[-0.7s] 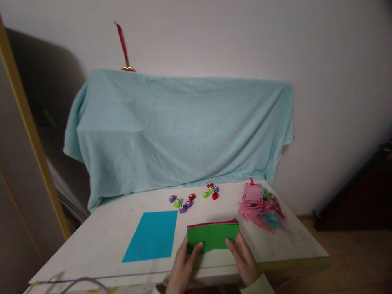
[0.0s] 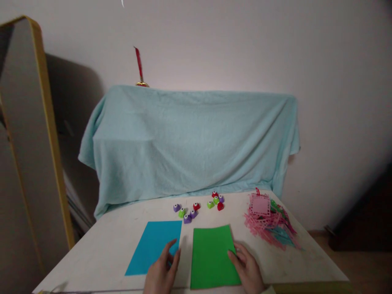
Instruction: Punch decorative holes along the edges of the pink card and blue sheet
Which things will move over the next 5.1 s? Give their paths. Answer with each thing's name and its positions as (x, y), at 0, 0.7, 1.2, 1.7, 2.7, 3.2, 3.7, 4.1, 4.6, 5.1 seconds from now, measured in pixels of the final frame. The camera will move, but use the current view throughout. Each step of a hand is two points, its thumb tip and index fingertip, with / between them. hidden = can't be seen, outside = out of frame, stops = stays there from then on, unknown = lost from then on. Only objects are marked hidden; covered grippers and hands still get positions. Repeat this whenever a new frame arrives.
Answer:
blue sheet: (156, 246) (156, 246) (156, 246) (156, 249) (188, 208) (218, 204) (218, 204) (218, 204) (218, 208) (217, 209)
purple craft hole punch: (193, 214) (193, 214) (193, 214) (193, 214) (193, 214) (193, 213) (193, 213) (189, 197) (190, 200) (194, 200)
left hand: (180, 253)/(176, 241) outside/(154, 264) outside/(153, 269) outside/(157, 271) (184, 249)/(185, 233) (203, 204)/(201, 202) (201, 215)/(199, 203) (190, 194)/(192, 191) (191, 196)/(192, 194) (197, 201)/(197, 195)
right hand: (231, 255)/(229, 246) (244, 268)/(243, 254) outside outside (253, 257)/(242, 245) (230, 200)/(227, 198) unknown

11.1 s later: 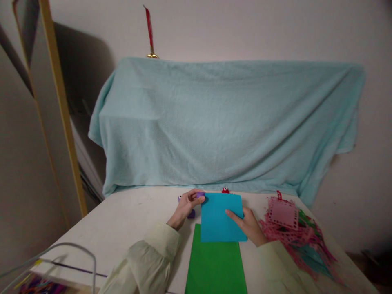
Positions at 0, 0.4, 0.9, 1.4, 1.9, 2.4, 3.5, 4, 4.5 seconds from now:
blue sheet: (222, 217) (224, 217) (226, 216) (226, 216) (227, 215) (227, 215) (250, 201) (246, 202) (240, 205)
purple craft hole punch: (200, 196) (201, 195) (197, 191) (198, 192) (189, 189) (188, 190) (199, 194) (197, 191) (203, 200)
left hand: (205, 199)/(205, 194) (206, 199)/(206, 192) (199, 190)/(202, 188) (196, 189)/(201, 190) (185, 184)/(196, 192) (186, 185)/(193, 197) (206, 198)/(203, 192) (203, 196)/(200, 188) (211, 203)/(204, 199)
right hand: (230, 212)/(227, 210) (231, 210)/(229, 210) (233, 208)/(232, 206) (233, 207)/(231, 206) (233, 207)/(232, 207) (233, 207)/(232, 207) (255, 200)/(258, 194) (253, 202)/(256, 196) unknown

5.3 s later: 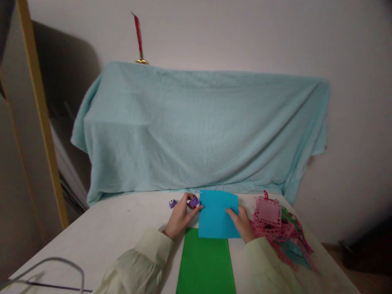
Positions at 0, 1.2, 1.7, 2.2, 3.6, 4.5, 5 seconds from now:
left hand: (201, 208)/(196, 201) (200, 208)/(195, 203) (196, 203)/(197, 199) (193, 199)/(197, 197) (199, 204)/(201, 196) stops

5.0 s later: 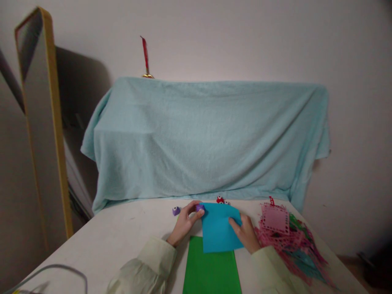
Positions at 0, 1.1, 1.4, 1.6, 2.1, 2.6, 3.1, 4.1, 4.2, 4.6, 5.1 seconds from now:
purple craft hole punch: (200, 209) (198, 208) (197, 207) (199, 208) (195, 204) (195, 206) (186, 204) (190, 200) (193, 200) (199, 203) (199, 203)
left hand: (203, 211)/(203, 204) (202, 210)/(202, 204) (201, 210)/(201, 204) (203, 210)/(203, 204) (199, 206)/(200, 202) (193, 202)/(198, 208) (185, 198)/(191, 205) (192, 199)/(193, 197) (195, 201)/(196, 195) (198, 204)/(201, 199) (197, 204)/(200, 200)
right hand: (231, 217)/(228, 219) (227, 220)/(225, 224) (226, 218)/(225, 225) (226, 217)/(224, 221) (228, 215)/(226, 218) (232, 212)/(233, 210) (233, 213)/(233, 210) (233, 213)/(233, 210) (232, 214)/(232, 210) stops

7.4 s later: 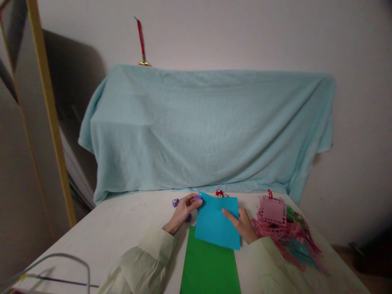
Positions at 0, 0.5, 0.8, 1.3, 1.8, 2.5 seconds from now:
blue sheet: (217, 220) (214, 214) (216, 214) (218, 213) stops
purple craft hole punch: (199, 199) (195, 198) (196, 198) (196, 196) (191, 196) (186, 197)
left hand: (202, 202)/(203, 198) (198, 198)/(199, 196) (199, 198)/(201, 198) (198, 196)/(199, 194) (190, 191)/(196, 194) (183, 190)/(192, 198)

